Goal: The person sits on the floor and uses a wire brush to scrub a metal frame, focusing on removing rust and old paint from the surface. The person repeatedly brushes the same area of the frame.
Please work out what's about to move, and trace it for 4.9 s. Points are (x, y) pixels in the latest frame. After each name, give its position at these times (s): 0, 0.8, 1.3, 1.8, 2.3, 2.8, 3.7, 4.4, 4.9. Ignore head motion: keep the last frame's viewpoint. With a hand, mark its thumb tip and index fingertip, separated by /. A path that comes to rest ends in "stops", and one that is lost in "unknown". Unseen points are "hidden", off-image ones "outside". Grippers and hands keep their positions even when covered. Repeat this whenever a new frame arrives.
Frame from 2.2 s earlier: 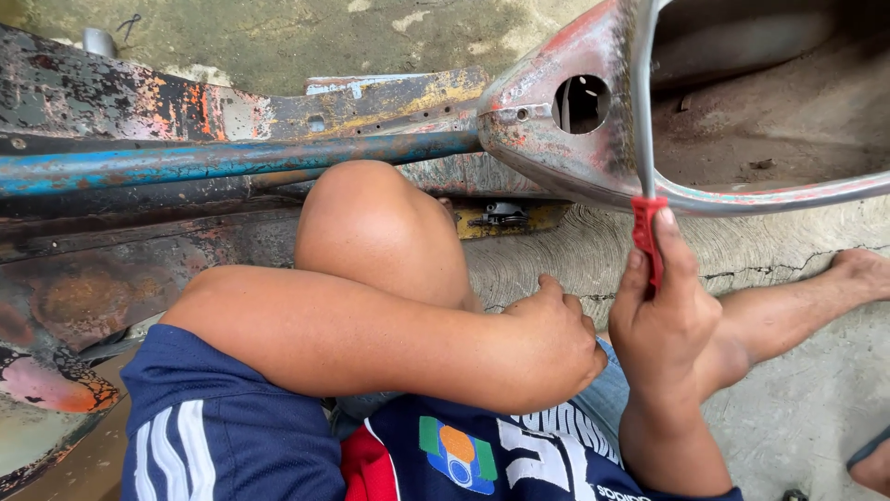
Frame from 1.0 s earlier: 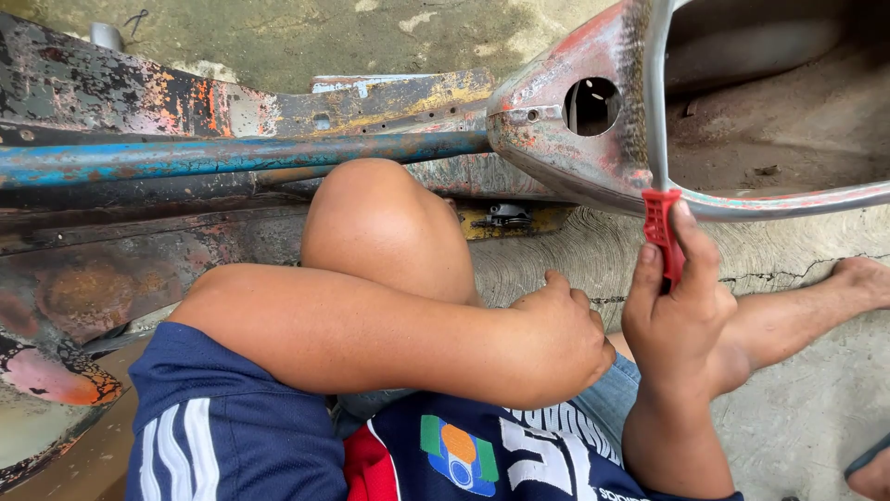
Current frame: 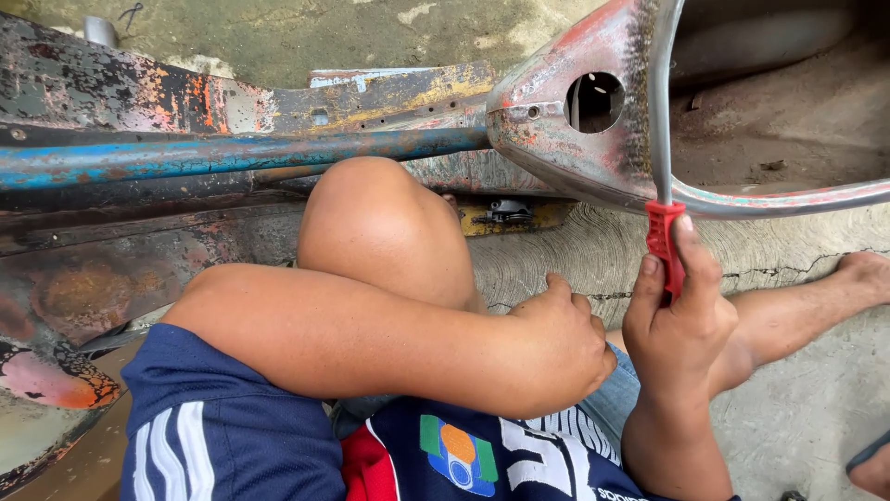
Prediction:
wire brush with red handle: (662, 174) (659, 138) (654, 165) (654, 139) (659, 144) (657, 152) (666, 181) (660, 169) (662, 184)
right hand: (655, 256)/(689, 225) (649, 226)/(685, 193) (646, 250)/(683, 219) (645, 226)/(681, 193) (651, 230)/(682, 198) (650, 238)/(687, 206) (682, 243)/(801, 255) (656, 249)/(689, 215) (680, 252)/(805, 251)

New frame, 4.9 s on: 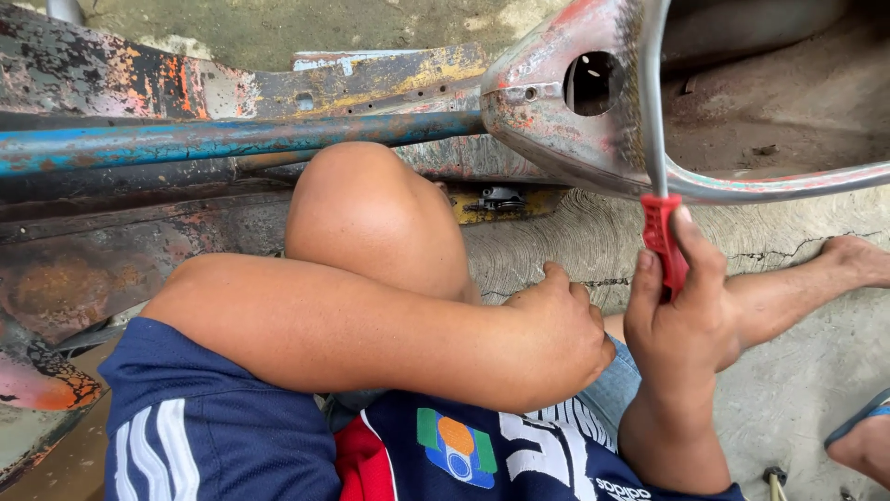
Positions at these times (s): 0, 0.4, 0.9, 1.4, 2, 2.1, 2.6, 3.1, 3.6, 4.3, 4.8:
wire brush with red handle: (658, 167) (658, 171) (663, 176) (656, 195) (662, 218) (664, 186) (680, 203) (690, 216) (680, 210) (678, 193) (685, 211)
left hand: (575, 366)/(588, 348) (581, 361)/(588, 345) (580, 361)/(592, 342) (568, 399)/(584, 360) (580, 367)/(587, 352) (575, 365)/(585, 351) (571, 367)/(592, 342) (577, 360)/(593, 338) (581, 357)/(593, 332) (581, 355)/(592, 333) (580, 364)/(596, 336)
right hand: (675, 235)/(800, 233) (660, 237)/(824, 236) (699, 246)/(744, 227) (797, 272)/(811, 265) (659, 298)/(695, 266) (655, 270)/(696, 234) (671, 280)/(704, 250) (681, 295)/(717, 262) (671, 290)/(708, 266) (677, 271)/(728, 241) (675, 289)/(713, 262)

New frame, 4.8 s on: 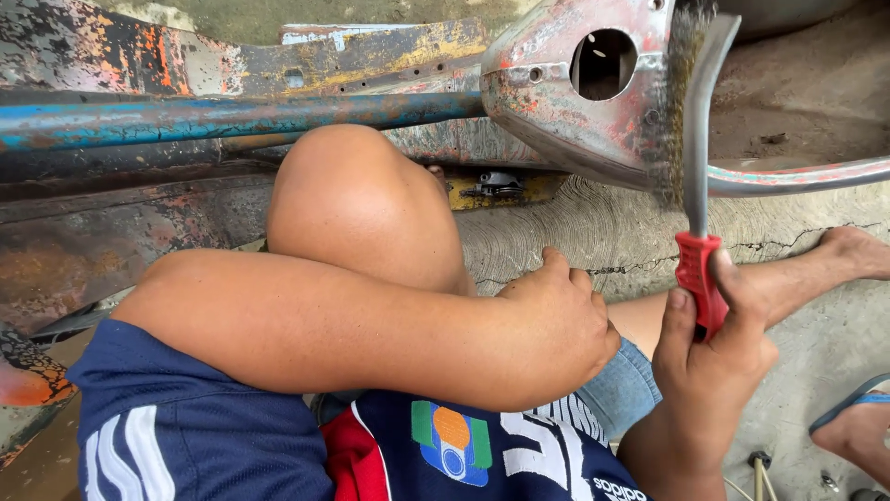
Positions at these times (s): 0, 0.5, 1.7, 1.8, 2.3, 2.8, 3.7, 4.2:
wire brush with red handle: (697, 205) (676, 209) (681, 229) (674, 201) (670, 233) (680, 216) (679, 138) (684, 191)
right hand: (683, 287)/(725, 260) (664, 290)/(705, 265) (675, 310)/(712, 281) (682, 283)/(711, 250) (663, 315)/(702, 284) (673, 293)/(748, 266) (673, 219)/(771, 201) (695, 252)/(772, 251)

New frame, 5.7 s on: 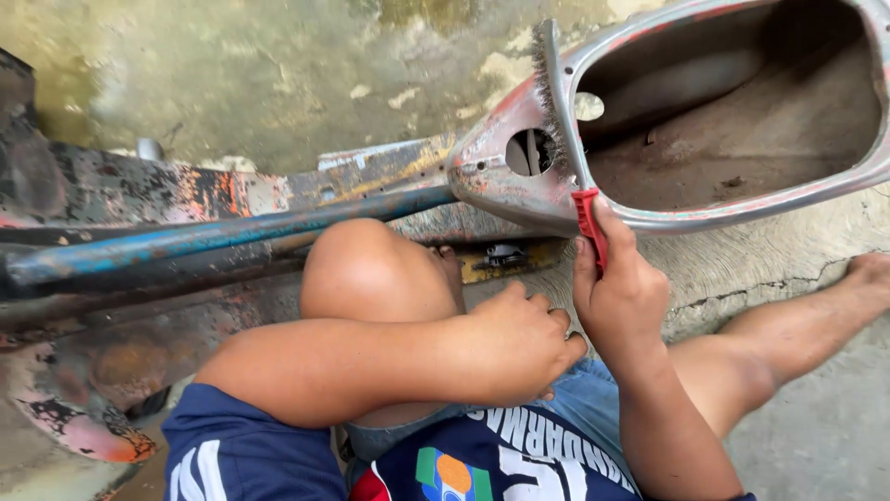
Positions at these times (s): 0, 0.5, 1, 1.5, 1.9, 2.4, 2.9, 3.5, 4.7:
wire brush with red handle: (578, 166) (585, 167) (593, 189) (593, 207) (570, 156) (588, 179) (588, 187) (589, 195) (573, 156)
left hand: (549, 398)/(561, 348) (545, 399)/(557, 353) (552, 376)/(558, 363) (548, 382)/(562, 357) (543, 389)/(563, 348) (541, 375)/(563, 346) (541, 370)/(562, 346) (539, 368)/(563, 346) (536, 365)/(561, 345)
right hand: (587, 245)/(607, 208) (591, 244)/(612, 210) (595, 261)/(621, 234) (595, 278)/(620, 250) (574, 226)/(592, 193) (589, 244)/(609, 215) (589, 257)/(609, 227) (592, 262)/(610, 232) (575, 222)/(594, 189)

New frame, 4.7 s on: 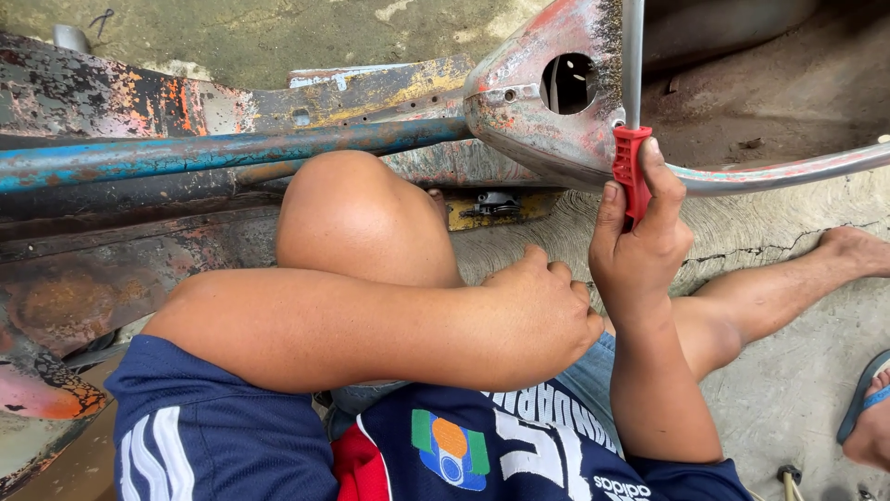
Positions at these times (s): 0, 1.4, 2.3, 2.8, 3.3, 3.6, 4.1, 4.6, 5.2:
wire brush with red handle: (633, 102) (633, 148) (629, 193) (623, 153) (622, 146) (631, 159) (618, 90) (631, 133) (633, 193)
left hand: (549, 335)/(578, 316) (574, 335)/(576, 319) (562, 342)/(565, 326) (560, 335)/(561, 327) (549, 365)/(547, 326) (543, 346)/(551, 317) (557, 338)/(553, 330) (557, 344)/(552, 341) (545, 360)/(554, 351)
right hand: (620, 182)/(652, 145) (666, 208)/(718, 190) (628, 258)/(743, 236) (610, 237)/(648, 208) (608, 229)/(643, 192) (618, 232)/(696, 209) (605, 181)/(643, 141) (614, 208)/(660, 166) (624, 262)/(704, 244)

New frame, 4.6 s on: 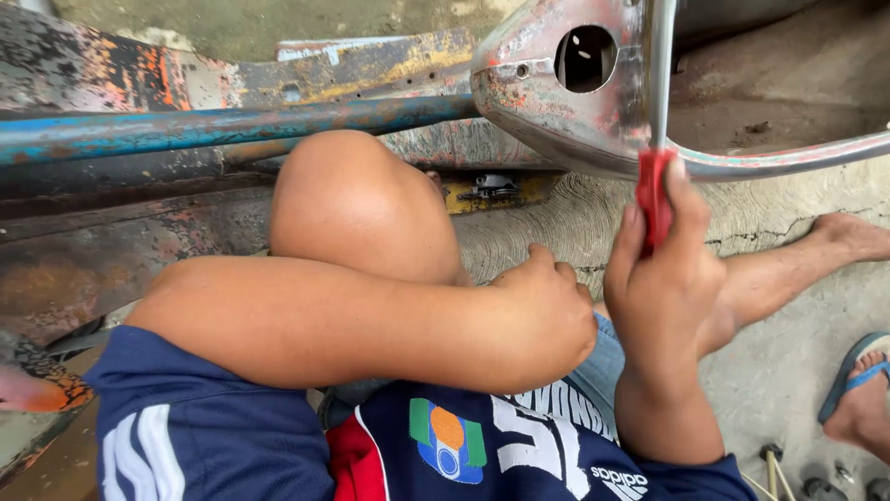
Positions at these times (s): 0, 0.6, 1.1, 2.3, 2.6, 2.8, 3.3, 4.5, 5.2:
wire brush with red handle: (658, 122) (654, 185) (644, 190) (659, 203) (662, 150) (653, 154) (650, 146) (640, 166) (648, 128)
left hand: (570, 341)/(563, 337) (557, 357)/(565, 347) (564, 343)/(561, 333) (562, 338)/(563, 329) (566, 335)/(562, 332) (561, 333)/(562, 327) (566, 338)/(570, 327) (559, 352)/(567, 334) (573, 343)/(570, 329)
right hand: (636, 202)/(686, 158) (641, 257)/(728, 241) (720, 221)/(780, 221) (654, 282)/(691, 251) (668, 228)/(697, 195) (650, 233)/(683, 197) (654, 219)/(783, 217) (627, 246)/(666, 218) (640, 208)/(678, 173)

